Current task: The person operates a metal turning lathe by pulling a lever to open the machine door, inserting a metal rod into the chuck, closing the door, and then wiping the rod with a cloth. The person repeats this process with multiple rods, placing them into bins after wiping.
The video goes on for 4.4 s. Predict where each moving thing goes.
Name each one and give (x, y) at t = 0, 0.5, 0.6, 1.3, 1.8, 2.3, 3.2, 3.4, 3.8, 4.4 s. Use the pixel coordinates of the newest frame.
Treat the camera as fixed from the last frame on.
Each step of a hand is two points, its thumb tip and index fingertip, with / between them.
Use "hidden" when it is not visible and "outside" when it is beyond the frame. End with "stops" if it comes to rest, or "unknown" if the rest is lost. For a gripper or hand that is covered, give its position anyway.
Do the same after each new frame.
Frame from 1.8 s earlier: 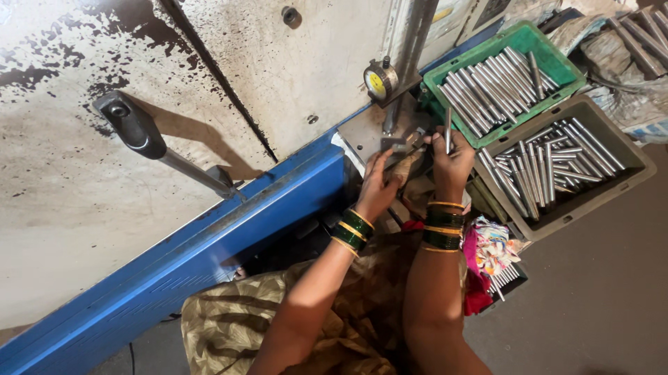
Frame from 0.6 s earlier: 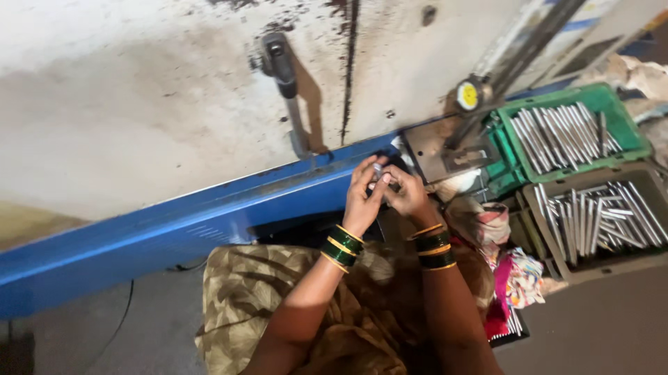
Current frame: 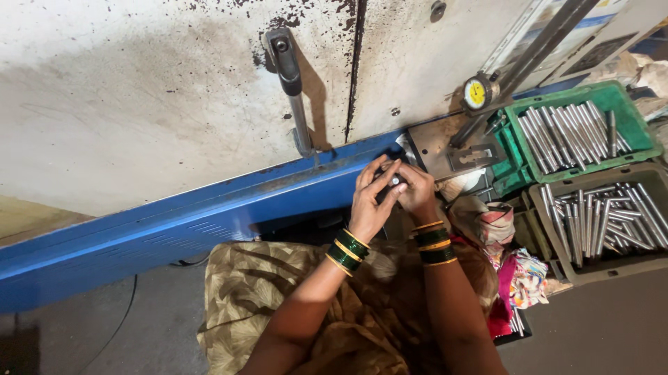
shiny steel rod: (395, 181) (395, 179) (394, 179) (402, 165) (393, 179) (398, 172) (385, 184) (388, 188) (386, 188) (376, 189)
left hand: (401, 188)/(398, 163) (384, 180)/(395, 162) (382, 182)/(395, 162) (379, 178)/(381, 157) (395, 190)/(397, 170) (388, 192)/(391, 167) (392, 188)/(388, 173) (395, 190)/(391, 176) (394, 190)/(390, 176) (373, 177)/(381, 184)
right hand: (391, 180)/(389, 164) (392, 177)/(392, 165) (391, 177)/(393, 166) (391, 171)/(393, 162) (404, 157)/(395, 163) (404, 156)/(398, 160) (382, 185)/(382, 173) (378, 186)/(380, 172) (376, 186)/(378, 171) (377, 186)/(374, 174)

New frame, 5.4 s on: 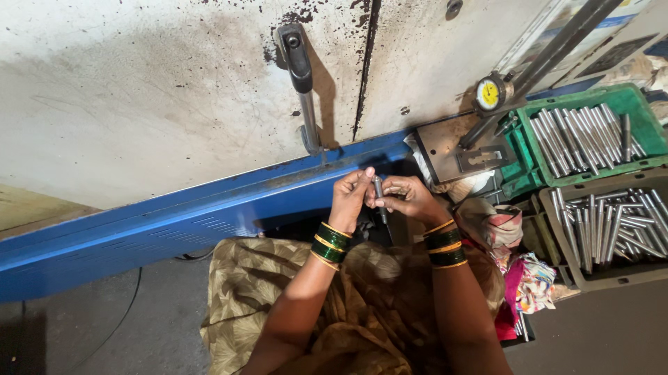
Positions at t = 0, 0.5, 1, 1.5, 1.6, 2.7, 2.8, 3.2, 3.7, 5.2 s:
shiny steel rod: (380, 198) (404, 186) (523, 166) (590, 159) (583, 148) (591, 157) hidden hidden hidden hidden
shiny steel rod: hidden hidden hidden hidden hidden hidden hidden hidden (574, 230) (452, 187)
left hand: (369, 171)/(375, 183) (382, 175)/(394, 178) (435, 209)/(447, 219) (464, 214)/(476, 227) (467, 214)/(479, 227) (487, 225)/(496, 226) (496, 227)/(510, 233) (526, 236)/(539, 240) (525, 235)/(538, 239) (420, 195)/(425, 191)
right hand: (379, 203)/(377, 198) (401, 189)/(404, 183) (517, 164)/(519, 162) (583, 162)/(599, 153) (582, 154)/(593, 144) (594, 178)/(604, 175) (599, 193)/(611, 191) (580, 227)/(585, 230) (562, 225)/(573, 226) (480, 178)/(471, 181)

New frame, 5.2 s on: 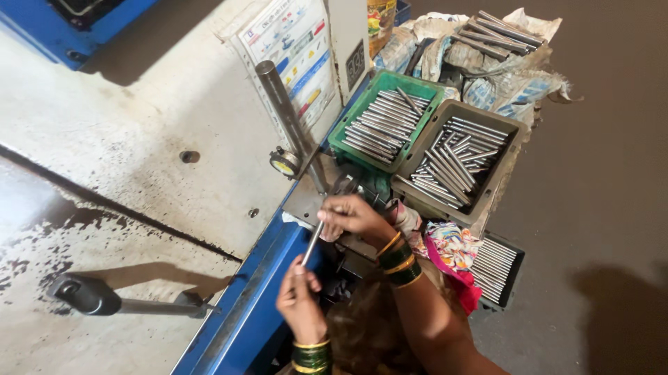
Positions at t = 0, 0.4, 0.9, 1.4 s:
shiny steel rod: (313, 242) (285, 285) (300, 258) (300, 251)
left hand: (298, 268)/(301, 259) (273, 279)/(274, 282) (248, 293)/(219, 298) (188, 293)/(145, 313)
right hand: (321, 221)/(319, 227) (297, 292)/(291, 280) (288, 276)/(291, 270) (279, 263)/(284, 257)

